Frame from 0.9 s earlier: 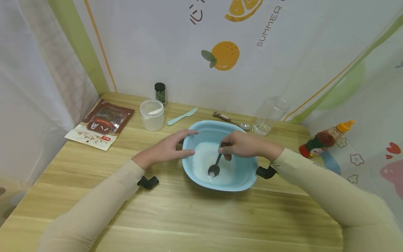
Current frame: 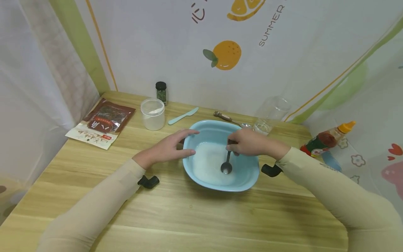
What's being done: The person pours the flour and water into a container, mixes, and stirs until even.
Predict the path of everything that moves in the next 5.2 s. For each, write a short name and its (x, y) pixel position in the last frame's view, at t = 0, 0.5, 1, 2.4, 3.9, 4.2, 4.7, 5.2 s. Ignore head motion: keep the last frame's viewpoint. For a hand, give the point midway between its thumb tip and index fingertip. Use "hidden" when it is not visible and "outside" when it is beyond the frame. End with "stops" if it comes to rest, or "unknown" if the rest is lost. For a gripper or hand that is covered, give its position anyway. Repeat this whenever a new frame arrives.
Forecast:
small dark metal spoon: (228, 157) (226, 159) (227, 154) (213, 149) (223, 142) (224, 158) (220, 140) (231, 134)
right hand: (228, 150) (225, 152) (227, 148) (219, 147) (225, 140) (226, 151) (223, 139) (235, 135)

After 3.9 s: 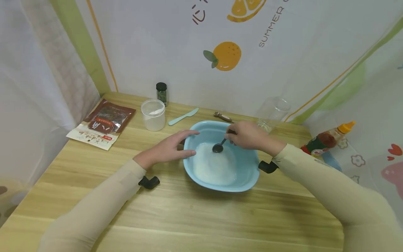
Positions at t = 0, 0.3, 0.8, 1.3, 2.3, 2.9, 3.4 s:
small dark metal spoon: (223, 142) (224, 158) (221, 140) (232, 135) (256, 138) (277, 142) hidden
left hand: (197, 142) (197, 142) (197, 143) (197, 143) (192, 131) (181, 131) unknown
right hand: (226, 140) (226, 151) (224, 139) (235, 135) (261, 141) (280, 145) unknown

